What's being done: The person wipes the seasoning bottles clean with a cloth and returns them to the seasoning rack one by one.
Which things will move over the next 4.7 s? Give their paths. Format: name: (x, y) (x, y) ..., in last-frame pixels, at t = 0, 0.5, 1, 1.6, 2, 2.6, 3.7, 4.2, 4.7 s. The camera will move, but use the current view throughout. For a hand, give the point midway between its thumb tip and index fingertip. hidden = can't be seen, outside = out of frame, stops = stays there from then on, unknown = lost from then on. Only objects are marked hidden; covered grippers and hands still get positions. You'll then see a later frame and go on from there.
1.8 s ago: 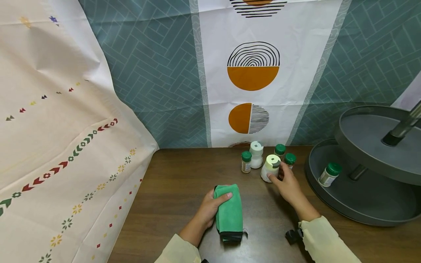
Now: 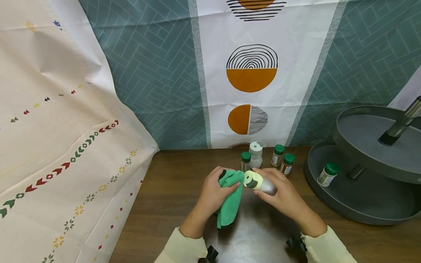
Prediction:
green cloth: (230, 197) (230, 205) (229, 200) (232, 206) (231, 202) (230, 204) (235, 193) (241, 192) (249, 205)
white shaker bottle with pale yellow cap: (259, 183) (257, 186) (256, 189) (259, 186) (257, 190) (260, 185) (260, 187) (258, 191) (268, 180)
left hand: (237, 178) (242, 189) (237, 181) (243, 189) (240, 184) (241, 187) (238, 174) (246, 183) (257, 195)
right hand: (253, 181) (251, 184) (249, 187) (253, 184) (250, 189) (254, 184) (253, 183) (254, 179) (267, 171)

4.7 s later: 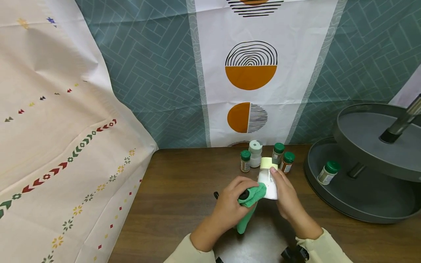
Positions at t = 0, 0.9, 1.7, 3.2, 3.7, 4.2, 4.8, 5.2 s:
green cloth: (249, 204) (235, 194) (245, 209) (245, 209) (233, 194) (246, 210) (238, 200) (232, 195)
white shaker bottle with pale yellow cap: (268, 179) (255, 193) (264, 182) (262, 182) (252, 189) (263, 181) (257, 188) (254, 189)
left hand: (257, 194) (240, 178) (255, 193) (254, 192) (237, 175) (256, 195) (245, 183) (238, 177)
right hand: (266, 169) (251, 179) (260, 172) (259, 172) (249, 179) (258, 173) (255, 174) (252, 176)

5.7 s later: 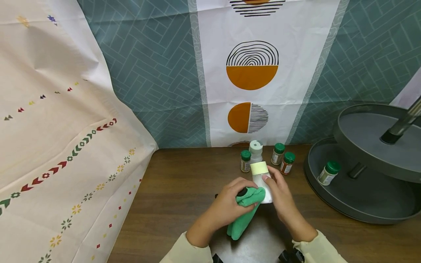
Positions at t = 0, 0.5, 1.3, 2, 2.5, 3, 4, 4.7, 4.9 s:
green cloth: (245, 211) (240, 203) (240, 204) (240, 202) (235, 194) (245, 212) (242, 204) (247, 204) (247, 204)
white shaker bottle with pale yellow cap: (262, 182) (258, 186) (258, 183) (257, 183) (254, 185) (264, 180) (260, 183) (268, 173) (268, 175)
left hand: (256, 196) (248, 186) (249, 187) (247, 183) (239, 175) (257, 196) (250, 187) (252, 185) (250, 183)
right hand: (262, 171) (254, 175) (258, 173) (255, 174) (254, 176) (264, 170) (258, 172) (271, 166) (267, 168)

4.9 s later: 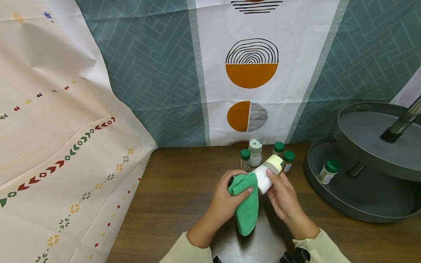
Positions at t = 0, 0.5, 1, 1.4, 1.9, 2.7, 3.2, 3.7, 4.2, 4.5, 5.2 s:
green cloth: (246, 203) (242, 198) (245, 205) (247, 210) (241, 201) (249, 208) (244, 201) (239, 198) (233, 202) (231, 204) (230, 205)
white shaker bottle with pale yellow cap: (267, 174) (266, 176) (269, 172) (266, 173) (265, 175) (263, 175) (266, 175) (278, 165) (317, 143) (345, 128) hidden
left hand: (249, 182) (242, 176) (250, 185) (254, 190) (244, 180) (254, 189) (244, 180) (235, 175) (231, 181) (227, 184) (227, 186)
right hand: (267, 167) (267, 169) (272, 166) (268, 168) (266, 169) (265, 169) (266, 168) (281, 159) (320, 137) (350, 122) unknown

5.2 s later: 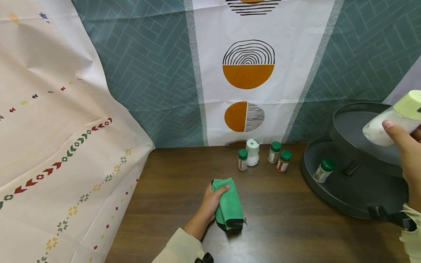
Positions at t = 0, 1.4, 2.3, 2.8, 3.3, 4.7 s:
green-capped jar of red spice: (284, 162) (284, 162) (284, 162) (284, 162) (284, 161) (256, 183)
left hand: (225, 185) (226, 186) (226, 186) (226, 186) (227, 185) (236, 179)

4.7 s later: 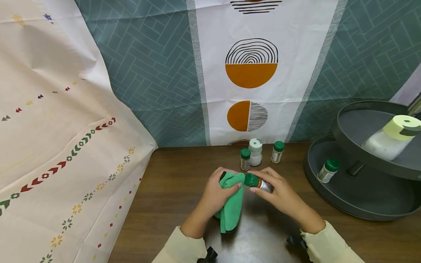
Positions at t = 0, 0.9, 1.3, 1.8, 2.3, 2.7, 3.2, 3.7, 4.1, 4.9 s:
green cloth: (231, 202) (235, 208) (230, 204) (233, 209) (232, 207) (233, 207) (233, 206) (235, 197) (239, 196) (250, 212)
green-capped jar of red spice: (259, 183) (259, 190) (256, 190) (260, 185) (257, 190) (261, 184) (258, 190) (257, 189) (257, 195) (267, 186)
left hand: (239, 179) (247, 187) (241, 182) (246, 188) (242, 183) (244, 186) (243, 184) (239, 174) (242, 178) (258, 200)
right hand: (249, 181) (248, 189) (248, 190) (251, 185) (249, 190) (252, 184) (250, 190) (250, 184) (251, 183) (266, 169)

